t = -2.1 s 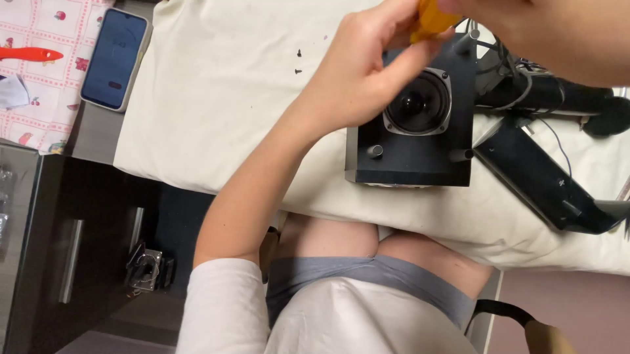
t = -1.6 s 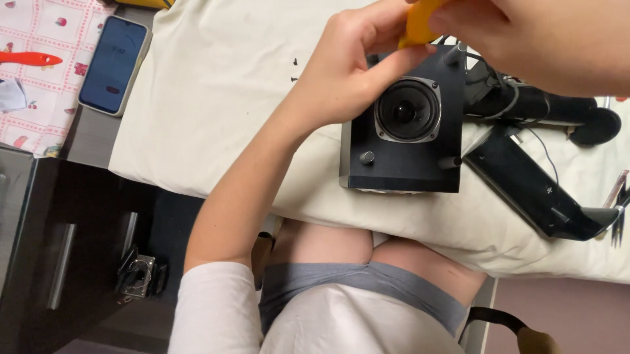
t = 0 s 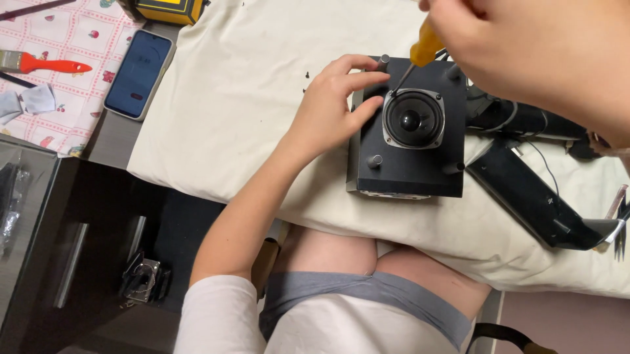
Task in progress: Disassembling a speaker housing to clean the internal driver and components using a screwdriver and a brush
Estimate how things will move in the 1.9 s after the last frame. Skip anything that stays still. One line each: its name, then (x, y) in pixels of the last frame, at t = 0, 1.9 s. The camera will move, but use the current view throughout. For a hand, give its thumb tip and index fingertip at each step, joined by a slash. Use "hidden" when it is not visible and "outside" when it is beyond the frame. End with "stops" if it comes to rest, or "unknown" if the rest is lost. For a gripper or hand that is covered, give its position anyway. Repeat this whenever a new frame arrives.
yellow-handled screwdriver: (421, 55) (519, 43)
small black screw: (394, 94) (301, 93)
left hand: (378, 96)/(387, 79) (287, 95)/(302, 92)
right hand: (452, 9)/(502, 33) (573, 51)/(531, 44)

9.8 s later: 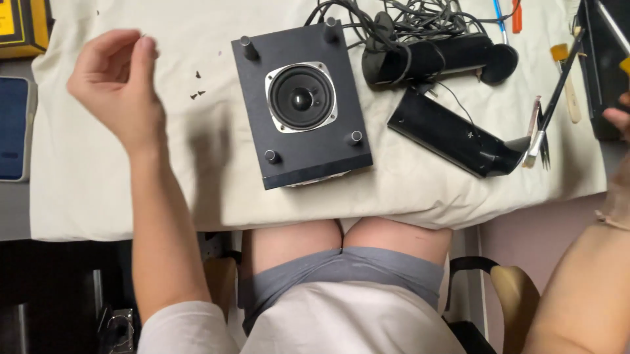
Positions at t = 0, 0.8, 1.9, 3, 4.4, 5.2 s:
black box speaker housing: (302, 110) (302, 110) (302, 110) (302, 110) (312, 106) (282, 108)
black tweezers: (544, 146) (544, 146) (544, 146) (557, 99) (351, 106) hidden
small black screw: (144, 35) (166, 87) stops
left hand: (150, 38)/(143, 37) (172, 76)/(164, 60) (311, 128)/(309, 114) (316, 126)/(334, 119) (340, 159)/(316, 77) (265, 117)/(261, 82)

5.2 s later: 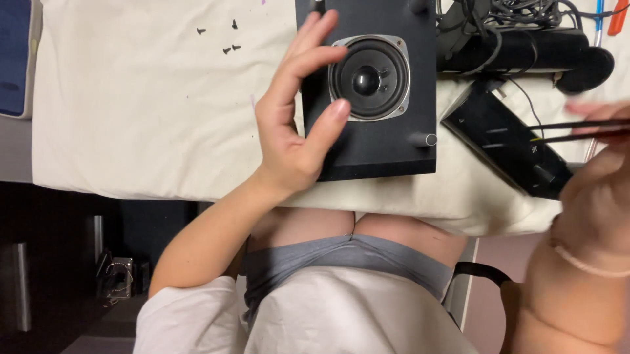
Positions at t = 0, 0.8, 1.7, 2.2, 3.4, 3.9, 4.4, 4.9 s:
black box speaker housing: (369, 96) (371, 112) (374, 109) (376, 109) (366, 86) (366, 86) (366, 86) (371, 101)
round speaker driver: (368, 78) (368, 78) (368, 78) (379, 88) (374, 89) (387, 96) (377, 99) (370, 99)
black tweezers: hidden (421, 169) (412, 134) (411, 130) (596, 201) (593, 166) (601, 165) (601, 165)
left hand: (346, 105)/(349, 57) (364, 156)/(366, 106) (357, 153)/(380, 117) (377, 162)/(379, 106) (388, 127)/(370, 139) (390, 135)/(387, 124) (395, 146)/(390, 140) (378, 145)/(331, 61)

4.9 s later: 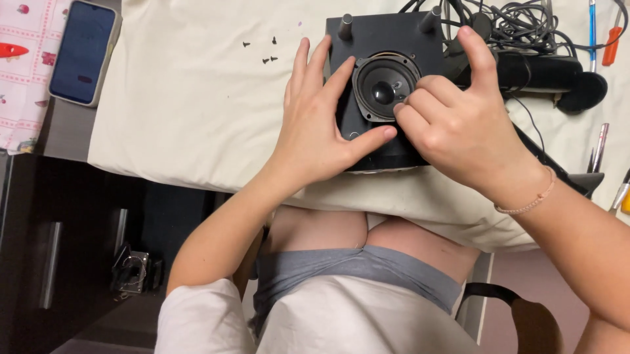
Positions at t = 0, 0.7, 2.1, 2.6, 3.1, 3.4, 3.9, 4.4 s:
black box speaker housing: (386, 96) (386, 108) (386, 108) (386, 108) (386, 108) (386, 108) (385, 94) (402, 95)
round speaker driver: (386, 88) (386, 73) (350, 67) (356, 76) (413, 74) (413, 74) (413, 74) (368, 70)
thin clear-handled brush: (600, 148) (600, 148) (600, 148) (600, 148) (600, 148) (600, 148) (597, 146) (572, 122)
left hand: (391, 130)/(355, 59) (363, 103)/(357, 47) (353, 107)/(326, 40) (349, 104)/(332, 54) (334, 98)/(318, 52) (334, 100)/(318, 51) (373, 150)/(326, 60) (379, 139)/(316, 58)
right hand: (413, 87)/(422, 117) (396, 109)/(425, 62) (387, 58)/(366, 34) (430, 90)/(418, 69) outside (583, 196)/(586, 198) (582, 176)/(584, 181) (624, 172)/(615, 180)

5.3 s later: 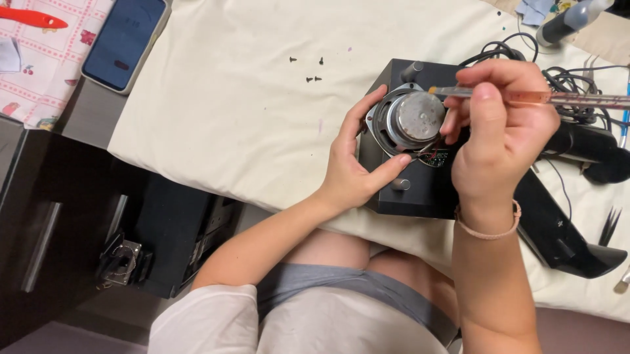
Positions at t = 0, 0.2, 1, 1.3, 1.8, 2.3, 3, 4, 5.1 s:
thin clear-handled brush: (537, 97) (537, 103) (508, 112) (507, 111) (507, 115) (510, 113) (518, 118) (533, 115) (537, 102)
right hand: (485, 82)/(465, 82) (474, 85)/(455, 95) (447, 97)/(429, 99) (447, 98)/(430, 100) (442, 106)/(425, 113) (443, 111)/(425, 118) (449, 125)/(431, 132) (468, 120)/(445, 125) (473, 97)/(451, 106)

